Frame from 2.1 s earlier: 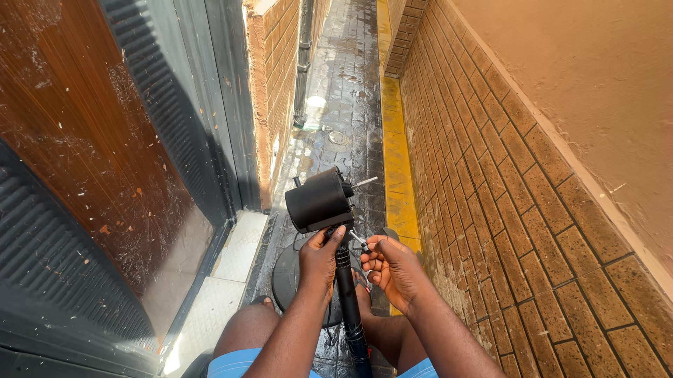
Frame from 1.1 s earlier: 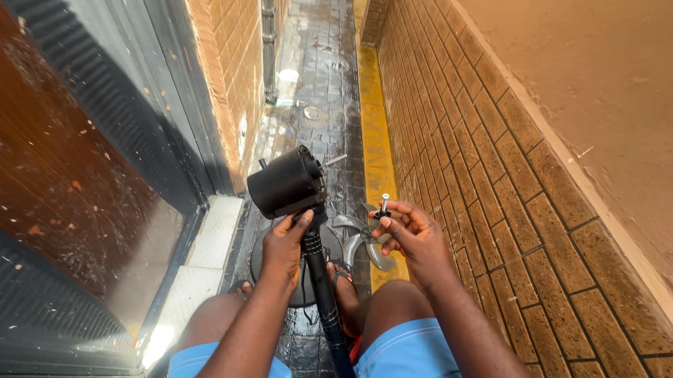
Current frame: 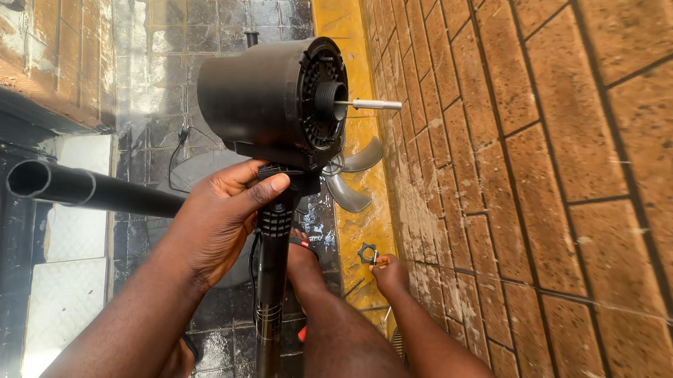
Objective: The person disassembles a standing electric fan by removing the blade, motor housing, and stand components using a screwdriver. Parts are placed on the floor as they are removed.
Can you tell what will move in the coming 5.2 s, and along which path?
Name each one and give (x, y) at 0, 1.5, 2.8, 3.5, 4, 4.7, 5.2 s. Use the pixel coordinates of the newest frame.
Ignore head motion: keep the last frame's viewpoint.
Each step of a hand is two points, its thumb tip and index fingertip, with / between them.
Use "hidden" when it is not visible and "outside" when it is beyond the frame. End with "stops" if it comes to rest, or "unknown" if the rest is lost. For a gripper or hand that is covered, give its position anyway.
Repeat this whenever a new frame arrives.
black fan motor housing: (271, 103) outside outside (83, 309) (155, 288) (294, 244) (381, 110)
black upper fan pole: (271, 283) outside outside outside outside outside (238, 257)
silver bolt with black knob: (374, 258) hidden hidden hidden hidden (375, 240) (375, 240)
left hand: (279, 181)/(295, 173) outside outside outside outside/(155, 353) outside/(226, 303) (261, 229)/(260, 188)

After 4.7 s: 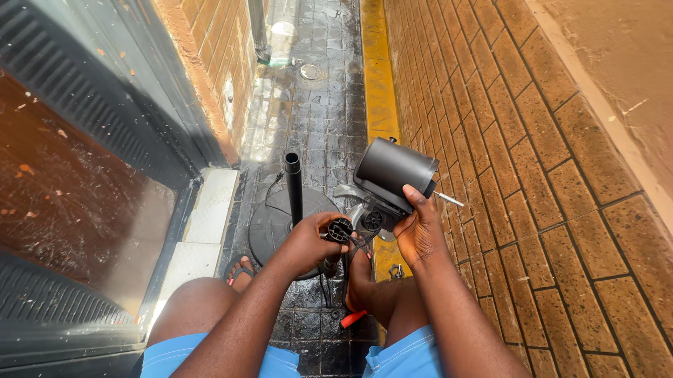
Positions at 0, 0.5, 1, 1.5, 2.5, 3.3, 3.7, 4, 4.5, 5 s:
black fan motor housing: (395, 176) (417, 156) (397, 199) (390, 213) stops
black upper fan pole: (332, 252) (352, 207) (376, 155) (370, 172) (358, 184) stops
small round black knob: hidden hidden hidden hidden hidden hidden hidden (337, 269) (352, 207) (348, 211)
left hand: (345, 250)/(347, 221) (352, 207)/(352, 190) (367, 196)/(375, 186) (359, 228)/(364, 221) (333, 247)/(333, 246) (326, 297)/(330, 310) (327, 277)/(334, 291) (328, 252)/(333, 261) (340, 208)/(347, 210) (335, 211)/(345, 204)
right hand: (408, 189)/(405, 176) (423, 167)/(434, 164) (402, 204)/(397, 207) (396, 217)/(392, 218) (336, 296)/(338, 295) (328, 317)/(334, 312) (329, 295)/(327, 293) (337, 265)/(336, 264) (366, 209)/(356, 206) (364, 214)/(353, 205)

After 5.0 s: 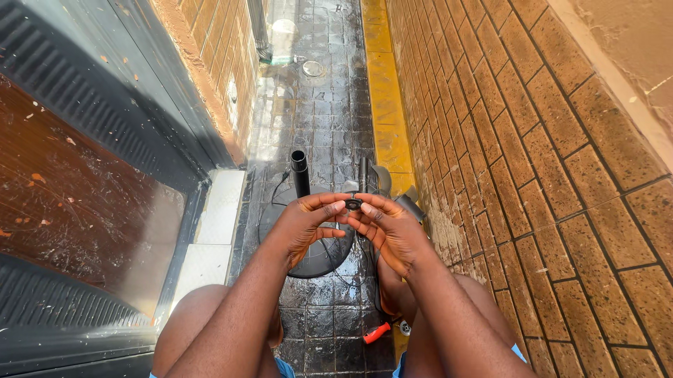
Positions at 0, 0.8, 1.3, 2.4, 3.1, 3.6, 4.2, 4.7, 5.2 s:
small round black knob: (353, 204) (348, 197) (351, 196) (351, 196) (408, 187) (406, 226) (401, 244) stops
left hand: (340, 204)/(350, 197) (340, 200)/(345, 190) (343, 202)/(349, 197) (339, 198)/(345, 190) (357, 191)/(369, 187) (395, 221)/(401, 223) (391, 247)/(391, 248) (389, 246)/(391, 245) (305, 183)/(313, 181)
right hand: (368, 206)/(357, 198) (363, 204)/(355, 193) (367, 200)/(361, 192) (371, 196)/(361, 190) (419, 189)/(409, 185) (411, 235)/(406, 233) (406, 254)/(405, 255) (407, 246)/(407, 245) (356, 177)/(351, 175)

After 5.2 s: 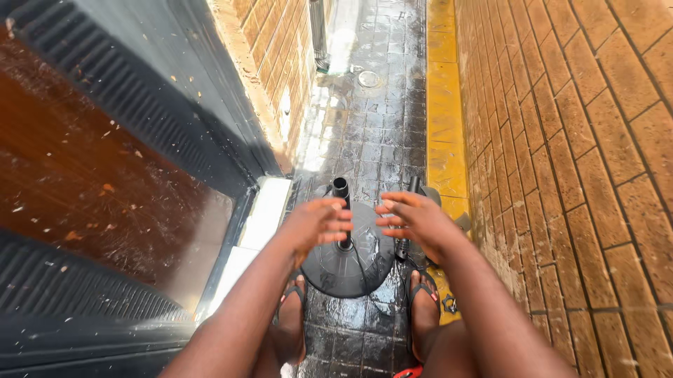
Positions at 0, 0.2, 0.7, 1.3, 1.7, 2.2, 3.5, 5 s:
round fan base with pole: (346, 248) (346, 248) (346, 248) (346, 248) (346, 248) (346, 248) (337, 252) (352, 107)
black power cord with plug: (357, 262) (357, 262) (357, 262) (308, 200) (362, 185) (448, 200) (420, 205) (420, 205)
left hand: (332, 207)/(341, 203) (289, 194)/(295, 183) (351, 201)/(335, 170) (371, 263)/(357, 264) (379, 207)/(382, 213) (441, 216)/(436, 203) (315, 192)/(330, 200) (355, 253)/(347, 223)
right hand: (392, 205)/(385, 199) (354, 201)/(349, 190) (360, 253)/(358, 250) (353, 261)/(357, 259) (390, 220)/(385, 219) (453, 232)/(456, 225) (330, 204)/(338, 195) (333, 216)/(336, 192)

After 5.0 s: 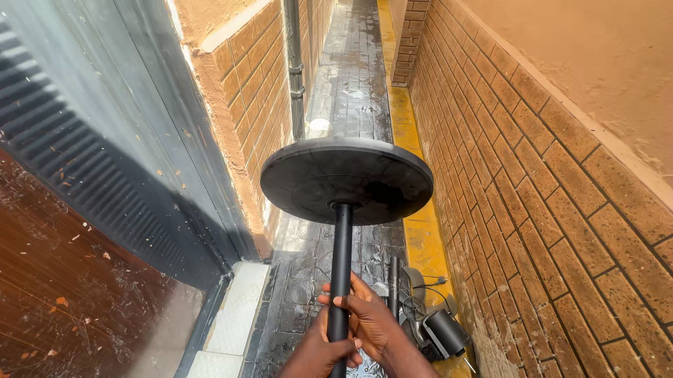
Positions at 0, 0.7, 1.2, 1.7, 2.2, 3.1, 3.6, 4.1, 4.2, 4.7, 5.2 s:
round fan base with pole: (346, 186) (340, 215) (334, 221) (338, 227) (345, 210) (369, 284) (353, 296) (347, 337) (348, 340) (343, 344) (336, 347)
black lobed base locking nut: hidden hidden hidden hidden hidden (369, 270) (349, 285) (345, 326) (346, 337) (342, 343) (333, 356)
left hand: (358, 339)/(346, 304) (374, 341)/(329, 318) (380, 352)/(354, 340) (384, 334)/(384, 341) (378, 343)/(377, 341) (352, 302)/(348, 283) (236, 249)/(263, 239) (232, 315)/(244, 310) (239, 323)/(251, 320) (245, 331)/(241, 326) (290, 369)/(290, 319)
right hand: (336, 299)/(336, 271) (342, 291)/(337, 290) (335, 289)/(336, 297) (346, 284)/(340, 281) (342, 286)/(340, 274) (377, 308)/(376, 293) (393, 297)/(387, 292) (452, 286)/(421, 291) (465, 296)/(430, 300) (428, 323)/(426, 307) outside/(344, 334)

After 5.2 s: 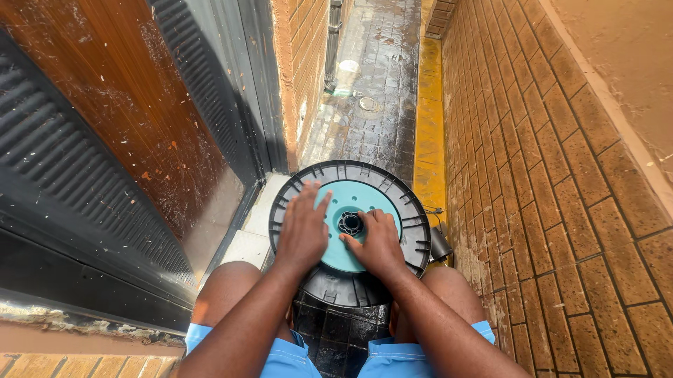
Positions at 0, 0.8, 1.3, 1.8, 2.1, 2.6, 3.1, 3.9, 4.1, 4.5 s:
left hand: (322, 226)/(326, 195) (325, 231)/(328, 205) (332, 232)/(329, 204) (333, 233)/(325, 206) (330, 233)/(325, 206) (330, 234)/(337, 212) (328, 232)/(329, 230) (327, 234)/(328, 232) (327, 235)/(328, 228) (328, 236)/(330, 223)
right hand: (343, 237)/(360, 212) (341, 247)/(343, 221) (349, 225)/(333, 224) (339, 239)/(355, 221) (347, 242)/(335, 221) (341, 245)/(357, 222) (354, 241)/(352, 219) (355, 241)/(359, 226) stops

